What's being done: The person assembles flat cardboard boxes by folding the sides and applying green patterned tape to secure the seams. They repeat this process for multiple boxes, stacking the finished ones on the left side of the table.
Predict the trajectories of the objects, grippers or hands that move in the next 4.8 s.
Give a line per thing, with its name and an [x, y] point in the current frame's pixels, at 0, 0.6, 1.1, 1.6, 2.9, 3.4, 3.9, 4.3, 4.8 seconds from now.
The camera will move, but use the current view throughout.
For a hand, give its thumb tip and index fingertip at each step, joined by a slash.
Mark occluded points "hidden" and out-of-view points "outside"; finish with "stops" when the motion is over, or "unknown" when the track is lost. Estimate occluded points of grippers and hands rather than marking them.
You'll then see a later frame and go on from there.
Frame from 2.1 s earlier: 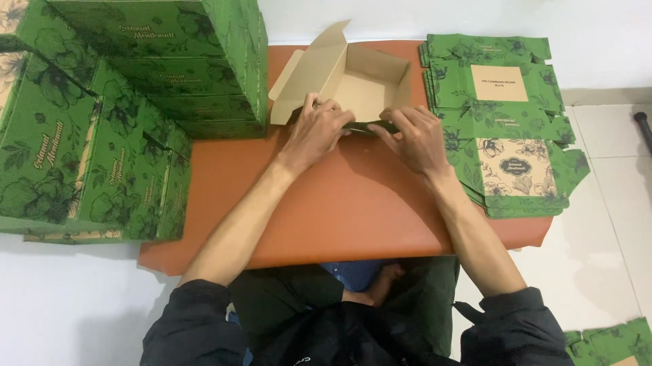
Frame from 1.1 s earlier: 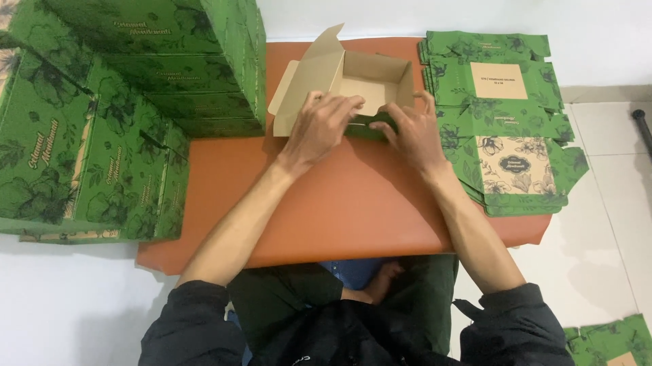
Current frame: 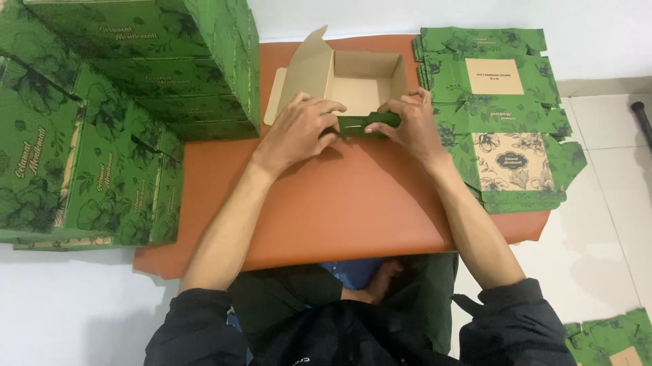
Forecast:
green floral cardboard box: [356, 94] [355, 93] [356, 93] [354, 93] [361, 117] [359, 128] [357, 128] [359, 127] [356, 107]
left hand: [333, 138]/[333, 134] [336, 117]/[336, 108] [341, 117]/[348, 109] [344, 117]/[347, 115] [323, 130]/[334, 130] [306, 139]/[324, 135] [293, 93]/[315, 83] [303, 95]/[298, 65] [304, 78]/[291, 54]
right hand: [370, 130]/[380, 114] [371, 120]/[379, 119] [366, 130]/[374, 119] [366, 121]/[369, 114] [404, 118]/[388, 102] [380, 136]/[385, 140] [417, 94]/[417, 98] [423, 82]/[409, 97] [421, 84]/[442, 63]

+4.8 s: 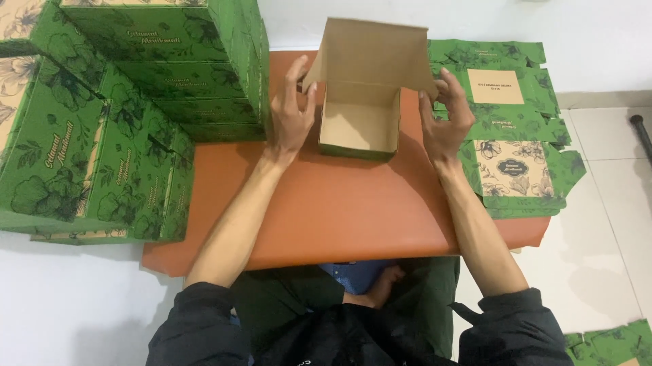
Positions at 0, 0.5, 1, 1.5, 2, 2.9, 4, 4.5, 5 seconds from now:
green floral cardboard box: [362, 112] [362, 113] [367, 114] [366, 106] [365, 106] [366, 107] [367, 101] [362, 99] [284, 174]
left hand: [313, 83]/[301, 60] [322, 98]/[324, 69] [328, 107]/[334, 79] [341, 129]/[340, 83] [347, 125]/[358, 112] [348, 141]/[358, 117] [344, 125]/[356, 114] [338, 122]/[352, 112] [244, 223]/[273, 191]
right hand: [424, 91]/[444, 71] [415, 98]/[426, 74] [411, 110]/[411, 78] [398, 125]/[393, 90] [384, 122]/[381, 111] [378, 134]/[381, 115] [376, 128]/[382, 96] [371, 131]/[375, 92] [303, 215]/[298, 169]

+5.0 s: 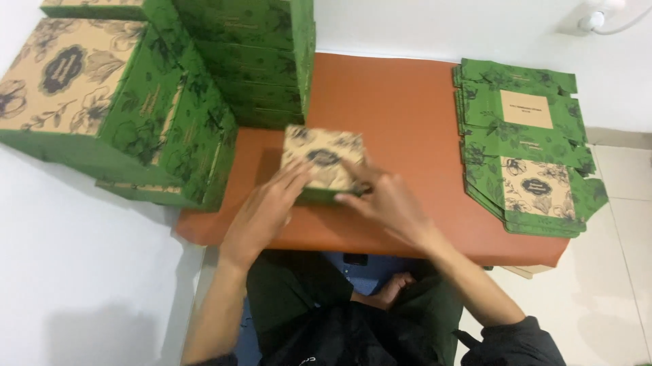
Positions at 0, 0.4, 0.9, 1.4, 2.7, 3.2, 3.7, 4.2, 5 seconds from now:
green floral cardboard box: [323, 163] [264, 152] [261, 141] stops
flat green and brown box blank: [530, 145] [530, 145] [530, 145] [530, 145] [530, 145] [532, 148] [544, 141] [566, 103] [395, 127]
left hand: [282, 202]/[314, 175] [233, 191]/[252, 172] [233, 192]/[249, 154] [258, 176]/[255, 146] [422, 137]/[422, 128] [485, 118]/[465, 103] [499, 94]/[491, 95] [586, 15]/[589, 24] [414, 138]/[416, 109]
right hand: [337, 201]/[338, 158] [281, 188]/[278, 152] [274, 175]/[275, 138] [297, 98]/[306, 88] [442, 95]/[438, 89] [559, 135]/[571, 141] [563, 129]/[581, 123] [516, 97]/[539, 63] [441, 97]/[432, 110]

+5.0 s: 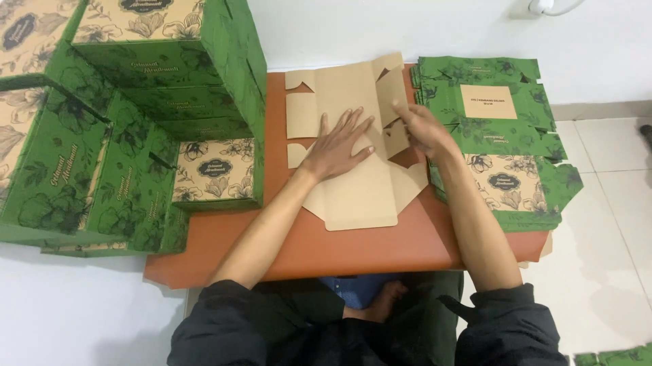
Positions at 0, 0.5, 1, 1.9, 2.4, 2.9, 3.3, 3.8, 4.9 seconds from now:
left hand: [373, 149]/[373, 118] [373, 151]/[363, 118] [361, 189]/[362, 141] [332, 151]/[334, 154] [319, 141]/[308, 147] [340, 138]/[338, 146] [321, 164]/[318, 167] [314, 202]/[311, 203] [353, 181]/[349, 163]
right hand: [396, 103]/[393, 115] [392, 111]/[413, 122] [394, 120]/[409, 145] [374, 189]/[373, 184] [381, 195]/[362, 179] [357, 182]/[359, 182] [347, 178]/[366, 181] [349, 179]/[366, 181] [366, 199]/[352, 170]

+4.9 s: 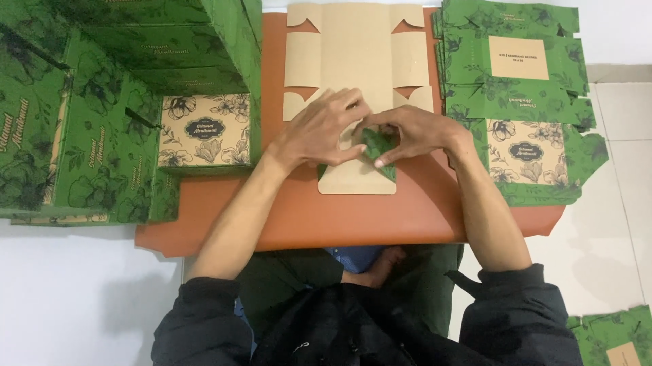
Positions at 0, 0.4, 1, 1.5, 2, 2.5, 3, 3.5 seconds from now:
left hand: [362, 147]/[358, 127] [327, 140]/[320, 136] [347, 181]/[339, 170] [337, 186]/[327, 155] [334, 185]/[324, 151] [367, 151]/[370, 123] [370, 126]/[366, 93] [303, 100]/[301, 81]
right hand: [375, 169]/[360, 135] [409, 149]/[401, 137] [368, 188]/[369, 167] [373, 187]/[371, 169] [388, 185]/[381, 154] [417, 85]/[420, 75] [386, 102]/[379, 97] [379, 103]/[363, 103]

